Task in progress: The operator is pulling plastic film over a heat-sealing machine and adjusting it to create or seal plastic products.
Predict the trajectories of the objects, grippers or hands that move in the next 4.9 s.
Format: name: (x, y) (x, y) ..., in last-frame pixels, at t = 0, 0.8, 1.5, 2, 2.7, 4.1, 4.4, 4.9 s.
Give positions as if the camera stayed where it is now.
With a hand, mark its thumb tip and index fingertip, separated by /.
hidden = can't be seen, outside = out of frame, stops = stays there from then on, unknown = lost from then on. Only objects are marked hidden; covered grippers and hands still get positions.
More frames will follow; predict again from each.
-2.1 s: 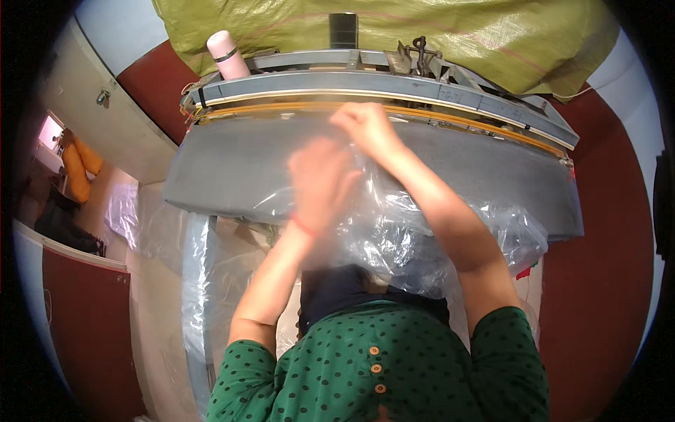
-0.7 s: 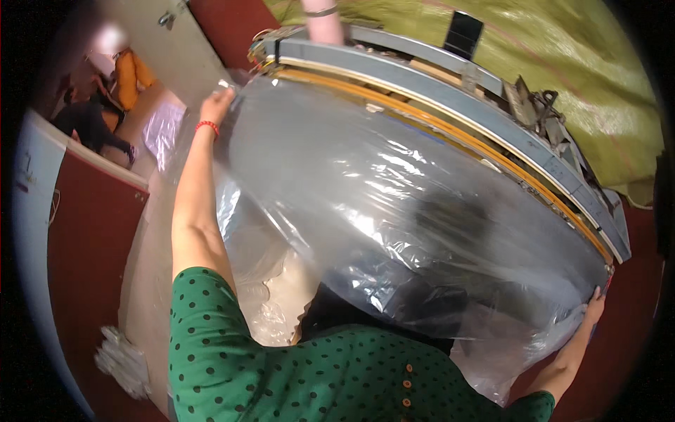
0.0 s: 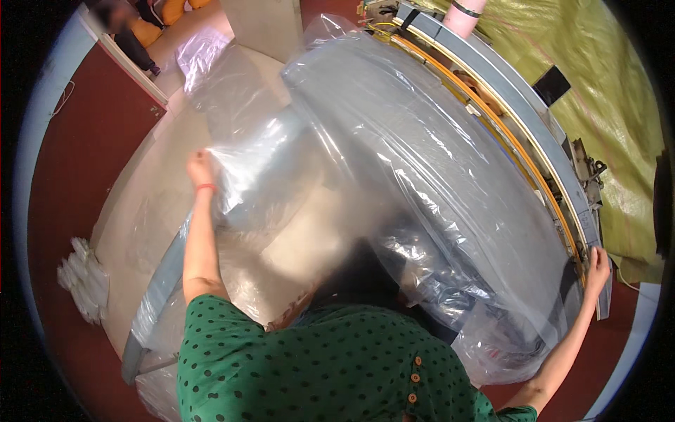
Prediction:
clear plastic film: (380, 195) (332, 216) (369, 235) (401, 173) (471, 271) (496, 290) (493, 281) (494, 280)
left hand: (203, 153)/(203, 152) (361, 128)/(359, 122) (343, 162)/(333, 137) (169, 206)/(165, 186) (479, 252)/(502, 232) (551, 243)/(551, 239) (532, 207)/(532, 204) (535, 221)/(538, 214)
right hand: (597, 250)/(597, 249) (361, 201)/(359, 156) (394, 223)/(385, 174) (528, 210)/(527, 212) (529, 330)/(539, 325) (559, 291)/(571, 282) (565, 291)/(576, 286) (548, 240)/(535, 240)

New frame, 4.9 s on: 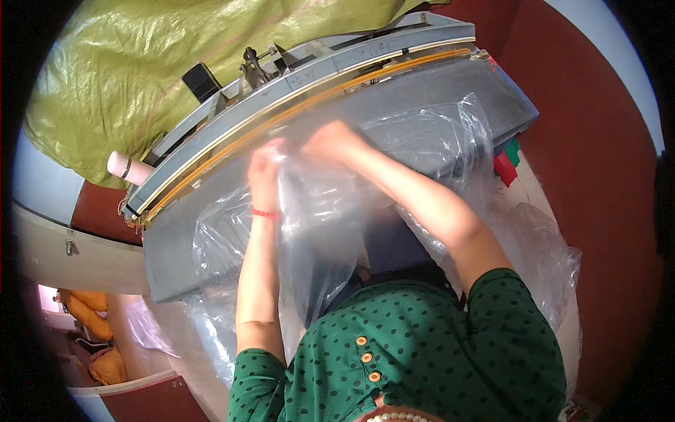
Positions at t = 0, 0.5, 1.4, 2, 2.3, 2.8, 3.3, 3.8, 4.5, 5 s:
clear plastic film: (332, 211) (377, 208) (341, 230) (340, 249) (287, 243) (314, 234) (314, 253) (293, 242) (316, 235) (322, 195)
left hand: (278, 157)/(276, 150) (302, 194)/(295, 195) (276, 250)/(284, 246) (215, 269)/(208, 261) (141, 253)/(140, 255) (183, 235)/(170, 225) (289, 314)/(284, 297) (178, 267)/(168, 251) (212, 216)/(206, 220) (167, 205)/(176, 210)
right hand: (304, 140)/(312, 148) (455, 116)/(462, 118) (467, 79)/(475, 80) (480, 76)/(489, 80) (464, 74)/(472, 77) (505, 84)/(514, 87) (504, 78)/(513, 79) (504, 81)/(511, 85) (532, 81)/(529, 86) (503, 54)/(505, 60)

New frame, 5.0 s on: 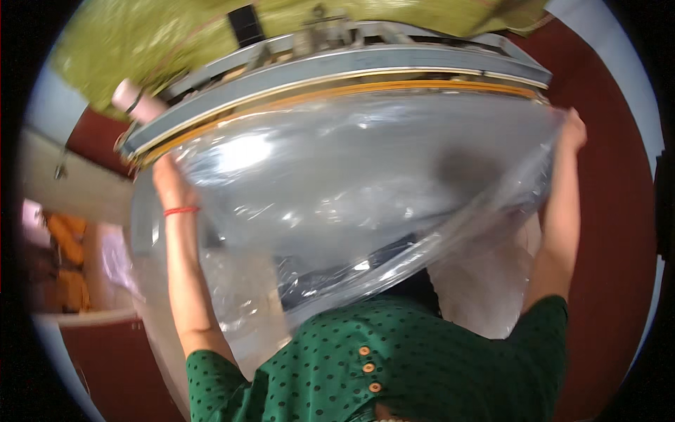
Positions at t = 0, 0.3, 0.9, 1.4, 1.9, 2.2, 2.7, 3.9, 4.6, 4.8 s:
clear plastic film: (353, 195) (356, 181) (365, 161) (357, 169) (291, 213) (316, 222) (324, 231) (311, 228) (320, 226) (319, 225)
left hand: (170, 154)/(179, 161) (162, 148)/(165, 154) (157, 150)/(163, 154) (159, 153)/(163, 152) (119, 194)/(116, 195) (209, 226)/(189, 205) (196, 214)/(181, 202) (149, 178)/(145, 176) (185, 197)/(185, 200) (189, 192)/(186, 184)
right hand: (570, 111)/(568, 116) (517, 85)/(519, 88) (527, 88)/(530, 91) (529, 86)/(529, 90) (340, 127)/(347, 123) (496, 118)/(499, 120) (530, 137)/(534, 141) stops

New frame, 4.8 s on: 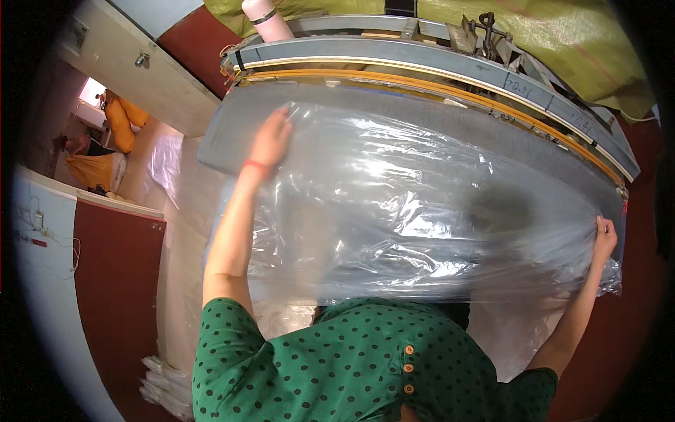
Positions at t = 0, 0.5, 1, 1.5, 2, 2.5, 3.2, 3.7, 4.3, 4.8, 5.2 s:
clear plastic film: (406, 211) (411, 204) (410, 201) (411, 202) (441, 190) (452, 179) (487, 220) (445, 230) (408, 207) (405, 214) (396, 214)
left hand: (288, 125)/(287, 116) (294, 136)/(294, 133) (295, 103)/(288, 105) (294, 100)/(287, 100) (263, 73)/(263, 77) (254, 76)/(263, 79) (241, 168)/(239, 161) (252, 184)/(260, 180) (426, 124)/(426, 81) (420, 114)/(413, 109) (384, 110)/(377, 110)
right hand: (600, 218)/(602, 224) (602, 220)/(603, 227) (601, 220)/(603, 228) (603, 220)/(603, 226) (600, 166)/(600, 168) (601, 163)/(601, 167) (615, 280)/(614, 298) (614, 167)/(609, 165) (487, 82)/(491, 93) (445, 128)/(443, 113) (415, 119)/(416, 116)

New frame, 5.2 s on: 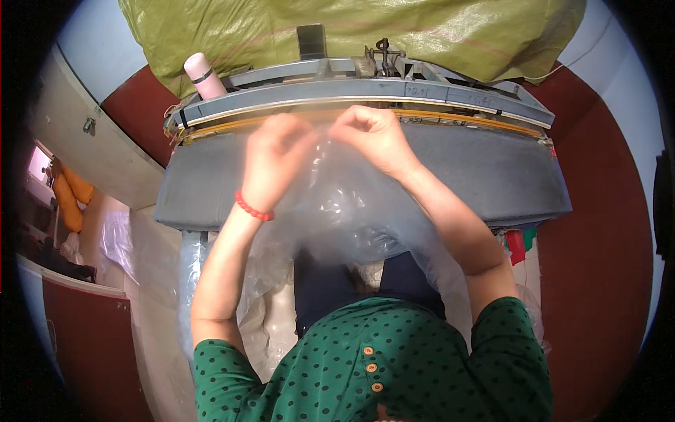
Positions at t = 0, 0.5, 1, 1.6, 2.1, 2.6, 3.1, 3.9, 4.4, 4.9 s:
clear plastic film: (337, 211) (331, 211) (331, 224) (352, 225) (292, 282) (322, 221) (413, 194) (456, 218) (477, 225) (379, 240)
left hand: (309, 134)/(304, 135) (313, 143)/(300, 143) (313, 196)/(317, 189) (330, 255)/(342, 242) (161, 268)/(162, 266) (193, 167)/(182, 160) (207, 131)/(210, 131) (534, 252)/(534, 242) (434, 226)/(442, 259) (160, 286)/(121, 263)
right hand: (333, 135)/(334, 133) (320, 141)/(325, 140) (338, 126)/(335, 130) (414, 120)/(411, 118) (575, 183)/(576, 181) (567, 186)/(569, 188) (556, 170)/(556, 176) (553, 167)/(549, 170) (557, 172)/(553, 176) (555, 170)/(554, 173)

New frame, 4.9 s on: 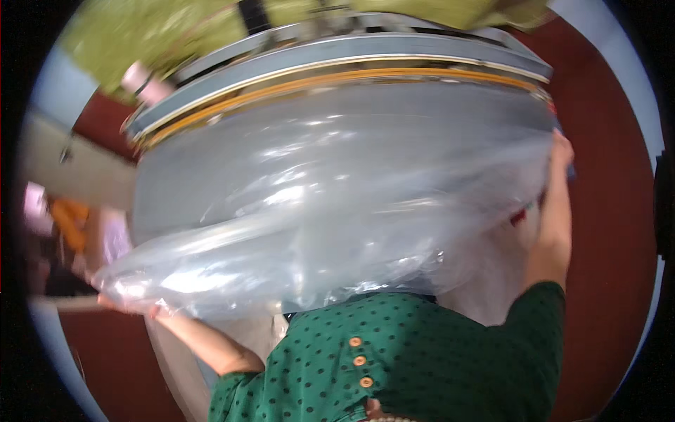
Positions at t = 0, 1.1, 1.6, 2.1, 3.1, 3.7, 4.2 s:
clear plastic film: (337, 232) (321, 200) (324, 199) (362, 176) (380, 155) (337, 168) (274, 211)
left hand: (137, 304)/(104, 289) (171, 187)/(173, 182) (205, 146)/(201, 142) (162, 144)/(164, 144) (153, 145)/(158, 142) (168, 140)/(167, 140) (145, 194)/(147, 196)
right hand: (556, 130)/(556, 133) (563, 135)/(563, 142) (585, 149)/(579, 148) (562, 104)/(560, 113) (528, 87)/(527, 89) (560, 108)/(561, 109) (196, 127)/(202, 101)

